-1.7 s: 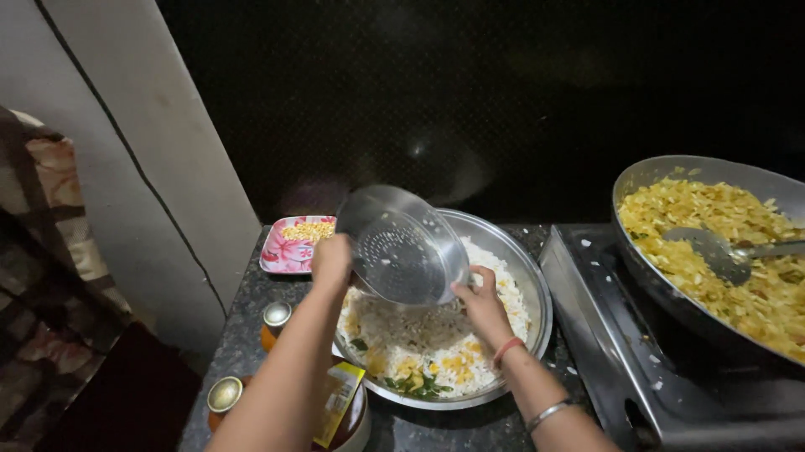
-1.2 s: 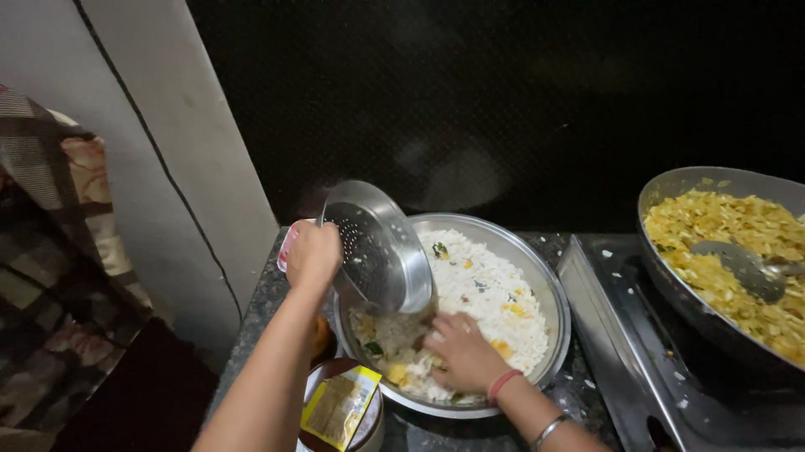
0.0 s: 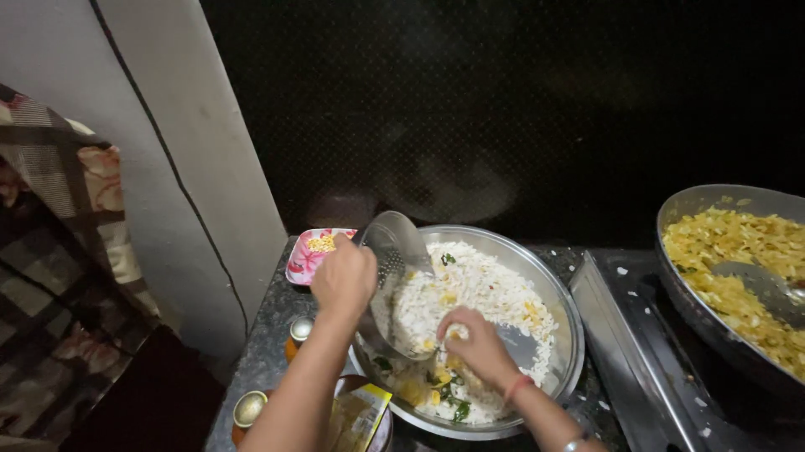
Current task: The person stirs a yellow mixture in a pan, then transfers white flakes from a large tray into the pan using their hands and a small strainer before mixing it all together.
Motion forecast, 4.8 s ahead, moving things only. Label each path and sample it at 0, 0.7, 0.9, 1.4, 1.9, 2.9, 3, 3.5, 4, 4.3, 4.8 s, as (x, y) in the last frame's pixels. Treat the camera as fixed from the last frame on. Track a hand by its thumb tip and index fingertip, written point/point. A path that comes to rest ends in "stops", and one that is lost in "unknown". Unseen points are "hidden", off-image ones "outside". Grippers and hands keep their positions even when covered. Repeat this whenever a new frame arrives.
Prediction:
round steel strainer: (395, 284) (399, 287) (411, 294) (381, 286) (360, 266) (352, 272) (351, 271) (357, 292) (367, 293) (367, 292) (349, 292)
portion of white rice flakes: (418, 311) (420, 319) (433, 325) (423, 305) (403, 285) (392, 292) (389, 291) (388, 314) (401, 317) (387, 315) (380, 311)
left hand: (363, 247)/(344, 246) (368, 253)/(348, 251) (383, 255)/(359, 255) (329, 258)/(324, 265) (305, 250)/(305, 254) (294, 249)/(295, 252) (294, 248)/(292, 249) (314, 258)/(302, 258) (333, 257)/(317, 264) (330, 261)/(316, 268) (295, 273)/(297, 285)
right hand: (447, 337)/(441, 329) (483, 307)/(511, 296) (454, 306)/(475, 290) (484, 296)/(479, 291) (379, 375)/(364, 347) (439, 307)/(434, 295) (430, 284)/(440, 268) (461, 268)/(462, 271) (421, 287)/(428, 280) (389, 292)/(394, 282) (379, 282)/(386, 269)

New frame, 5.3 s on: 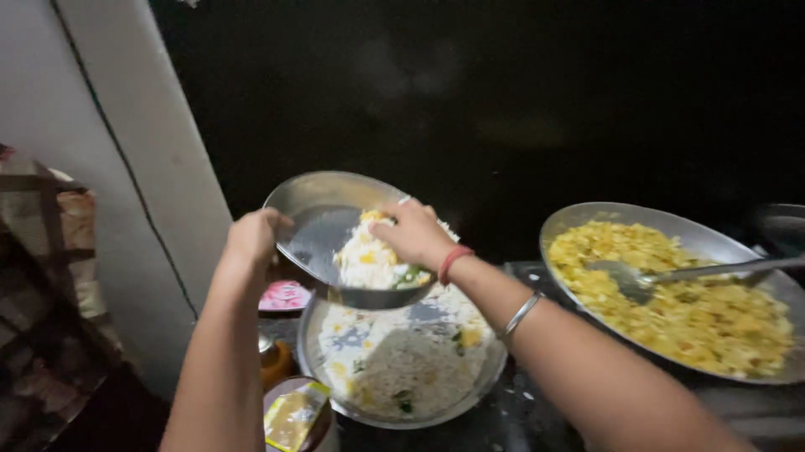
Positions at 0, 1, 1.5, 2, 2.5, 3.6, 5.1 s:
round steel strainer: (346, 239) (678, 174) (758, 142) (738, 144) (562, 170) (405, 323) (405, 321)
portion of white rice flakes: (375, 256) (652, 273) (688, 312) stops
left hand: (281, 216)/(291, 222) (669, 111)/(646, 107) (739, 121)/(722, 62) (705, 136)/(686, 71) (486, 180)/(470, 165) (390, 358)/(348, 350) (426, 356)/(410, 344)
right hand: (372, 230)/(377, 212) (636, 211)/(646, 178) (646, 221)/(634, 200) (659, 253)/(644, 241) (698, 207)/(686, 172) (431, 350)/(446, 325) (432, 349)/(439, 335)

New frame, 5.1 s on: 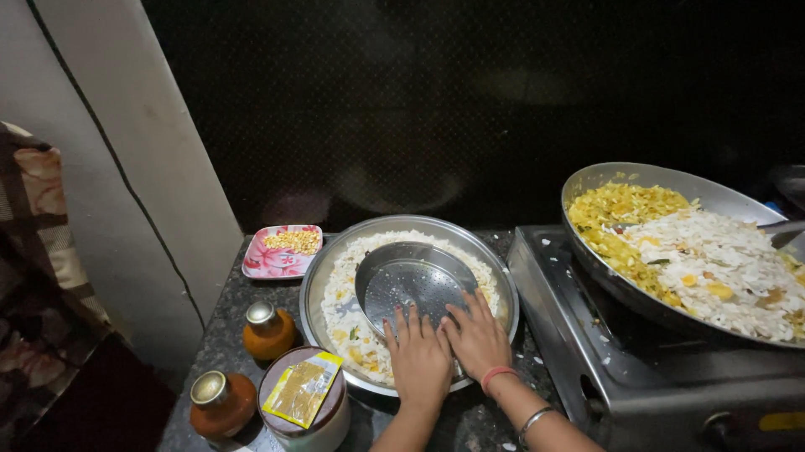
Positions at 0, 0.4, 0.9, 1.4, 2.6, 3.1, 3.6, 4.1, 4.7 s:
long steel slotted spoon: (782, 229) (782, 229) (782, 229) (782, 229) (782, 229) (730, 238) (771, 158) (747, 232) (726, 190)
left hand: (441, 329)/(422, 317) (441, 330)/(425, 319) (439, 329)/(425, 318) (440, 330)/(425, 320) (654, 168)/(629, 120) (671, 156)/(622, 137) (688, 163)/(631, 149) (698, 175)/(642, 162) (677, 177)/(623, 168)
right hand: (446, 321)/(450, 306) (447, 322)/(449, 308) (446, 322)/(450, 308) (448, 324)/(451, 311) (741, 204)/(707, 183) (743, 241)/(723, 239) outside/(791, 144) (771, 229)/(761, 227) (774, 177)/(780, 196)

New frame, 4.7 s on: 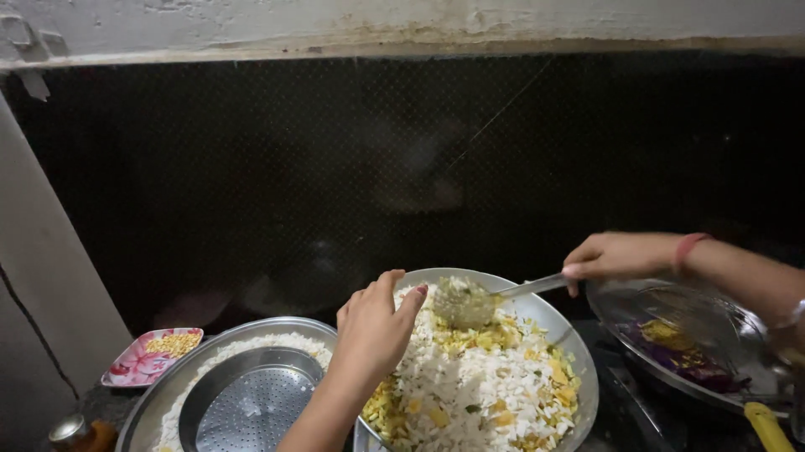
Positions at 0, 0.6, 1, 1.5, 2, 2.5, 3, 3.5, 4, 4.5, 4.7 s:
long steel slotted spoon: (543, 284) (587, 315) (525, 325) (527, 267) (588, 254) (489, 277) (558, 250) (533, 331) (542, 312) (585, 280) (616, 288)
left hand: (420, 290)/(399, 276) (425, 293)/(403, 278) (430, 298)/(410, 286) (422, 293)/(403, 278) (416, 291)/(400, 280) (384, 284)/(375, 285) (395, 282)/(392, 285) (397, 288)/(395, 289) (401, 291)/(394, 293) (408, 297)/(398, 296) (414, 298)/(403, 293)
right hand: (570, 275)/(585, 292) (610, 309)/(591, 304) (540, 317)/(548, 329) (552, 265)/(556, 277) (606, 263)/(595, 251) (512, 273)/(493, 272) (598, 251)/(566, 244) (539, 331)/(527, 326) (561, 305)/(588, 324) (601, 284)/(587, 276) (646, 279)/(625, 263)

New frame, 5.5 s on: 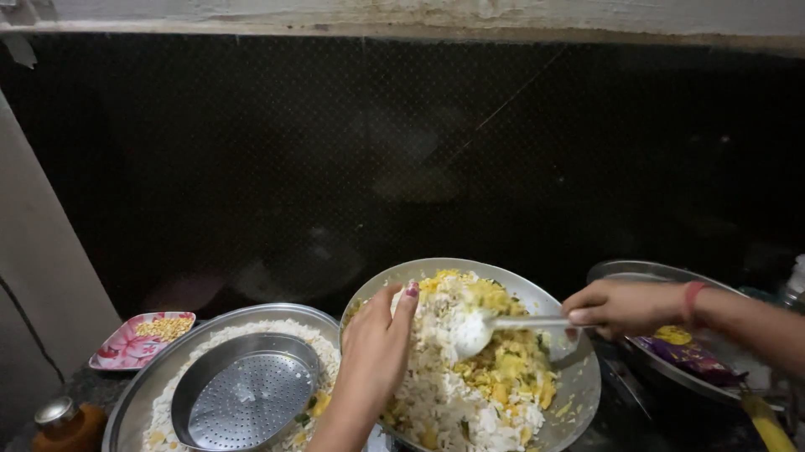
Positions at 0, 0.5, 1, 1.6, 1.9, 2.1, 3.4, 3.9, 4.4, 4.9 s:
long steel slotted spoon: (548, 323) (545, 311) (570, 230) (499, 255) (569, 250) (544, 263) (538, 309) (552, 303) (595, 323) (539, 320)
left hand: (409, 289)/(398, 291) (417, 286)/(402, 284) (398, 283)/(395, 293) (376, 274)/(377, 290) (398, 272)/(400, 281) (401, 275)/(396, 286) (402, 282)/(397, 289) (414, 287)/(408, 293) (419, 285)/(414, 290) (408, 287)/(403, 296)
right hand: (573, 317)/(576, 340) (583, 312)/(561, 306) (598, 234)/(569, 221) (516, 252)/(501, 255) (597, 241)/(561, 248) (582, 255)/(542, 259) (555, 304)/(573, 325) (560, 303)/(547, 298) (606, 332)/(572, 319) (561, 314)/(563, 324)

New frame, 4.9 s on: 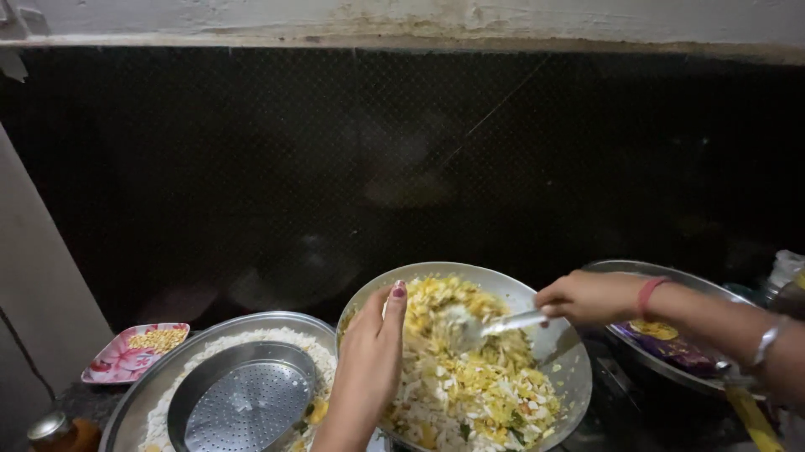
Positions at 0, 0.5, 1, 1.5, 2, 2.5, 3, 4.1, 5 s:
long steel slotted spoon: (525, 319) (495, 307) (492, 374) (522, 347) (522, 298) (619, 265) (506, 331) (563, 231) (486, 321)
left hand: (395, 289)/(391, 298) (357, 278)/(358, 291) (353, 280)/(357, 287) (356, 282)/(359, 293) (362, 289)/(365, 297) (372, 293)/(368, 299) (368, 294)/(366, 300) (358, 277)/(361, 285) (346, 281)/(343, 293)
right hand: (545, 313)/(547, 322) (570, 305)/(498, 298) (568, 360)/(479, 371) (571, 381)/(505, 350) (548, 300)/(496, 295) (652, 270)/(611, 264) (536, 340)/(496, 333) (602, 226)/(553, 223) (501, 311)/(515, 322)

